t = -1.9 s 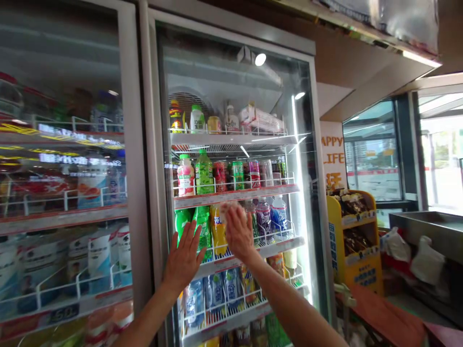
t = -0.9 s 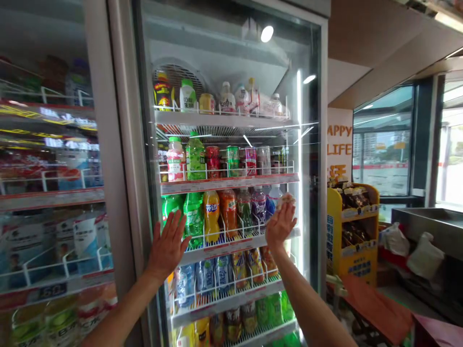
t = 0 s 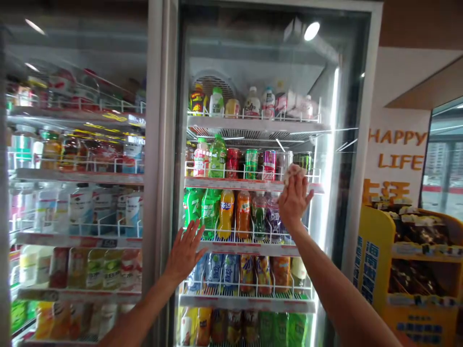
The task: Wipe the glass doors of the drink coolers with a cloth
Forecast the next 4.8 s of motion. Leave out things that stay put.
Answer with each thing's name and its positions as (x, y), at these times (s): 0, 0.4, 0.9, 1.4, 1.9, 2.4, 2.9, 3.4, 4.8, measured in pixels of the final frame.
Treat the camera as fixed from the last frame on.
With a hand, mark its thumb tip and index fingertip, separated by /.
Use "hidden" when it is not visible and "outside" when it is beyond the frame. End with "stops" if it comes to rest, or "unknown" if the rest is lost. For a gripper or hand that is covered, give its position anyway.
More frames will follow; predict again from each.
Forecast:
crumpled whitish cloth: (294, 176) (261, 177) (191, 174) (192, 231) (257, 203) (304, 183) (298, 145) (290, 118) (233, 153)
left hand: (203, 246)/(204, 228) (199, 246)/(204, 228) (160, 245)/(164, 225) (163, 240)/(165, 220) (215, 216)/(219, 198) (229, 191)/(227, 174) (226, 188)/(227, 170) (215, 153)/(212, 136) (198, 162)/(190, 143)
right hand: (282, 198)/(286, 183) (258, 194)/(255, 178) (196, 193)/(185, 177) (207, 238)/(187, 229) (263, 218)/(252, 205) (308, 197)/(302, 182) (298, 161)/(295, 144) (284, 134)/(283, 118) (233, 171)/(229, 151)

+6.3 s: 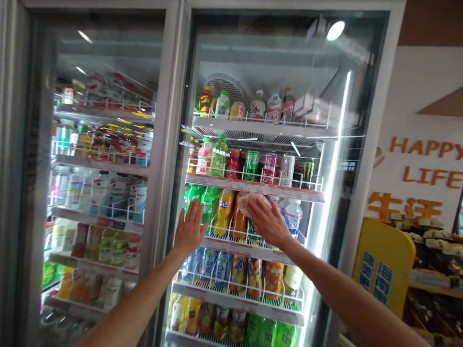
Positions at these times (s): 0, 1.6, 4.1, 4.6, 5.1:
crumpled whitish cloth: (250, 204) (184, 180) (187, 340) (225, 344) outside
right hand: (259, 218)/(248, 204) (189, 203)/(176, 188) outside/(181, 341) outside outside

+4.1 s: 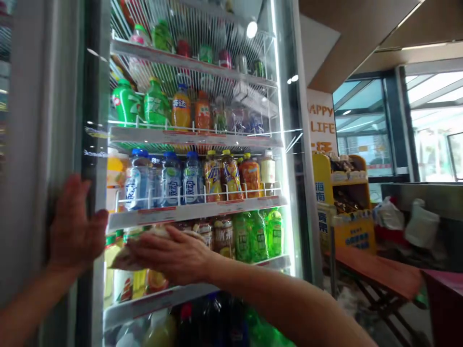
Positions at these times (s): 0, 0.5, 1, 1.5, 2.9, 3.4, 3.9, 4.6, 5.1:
crumpled whitish cloth: (148, 250) (214, 236) (265, 217) (287, 242) (204, 250) (199, 285) (212, 284) (120, 223) (166, 215)
left hand: (106, 213)/(82, 182) (131, 244)/(115, 217) (127, 286)/(115, 264) (126, 305)/(114, 284) (222, 275)/(217, 250) (206, 312)/(202, 282) (197, 315)/(206, 290) (161, 242)/(157, 219) (177, 239)/(179, 218)
right hand: (165, 259)/(137, 253) (220, 262)/(209, 245) (266, 235)/(262, 218) (280, 256)/(283, 239) (227, 271)/(227, 241) unknown

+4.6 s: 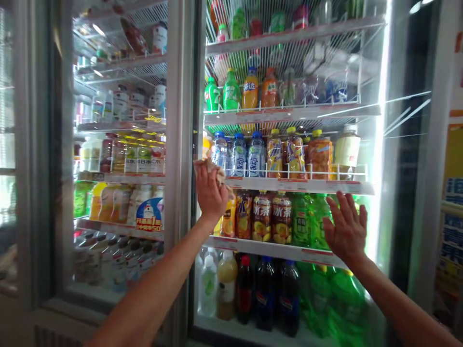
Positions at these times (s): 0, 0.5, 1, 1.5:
crumpled whitish cloth: (212, 176) (238, 176) (255, 192) (257, 217)
left hand: (234, 197)/(233, 178) (245, 197)/(247, 180) (248, 207)/(258, 194) (244, 223)/(256, 211)

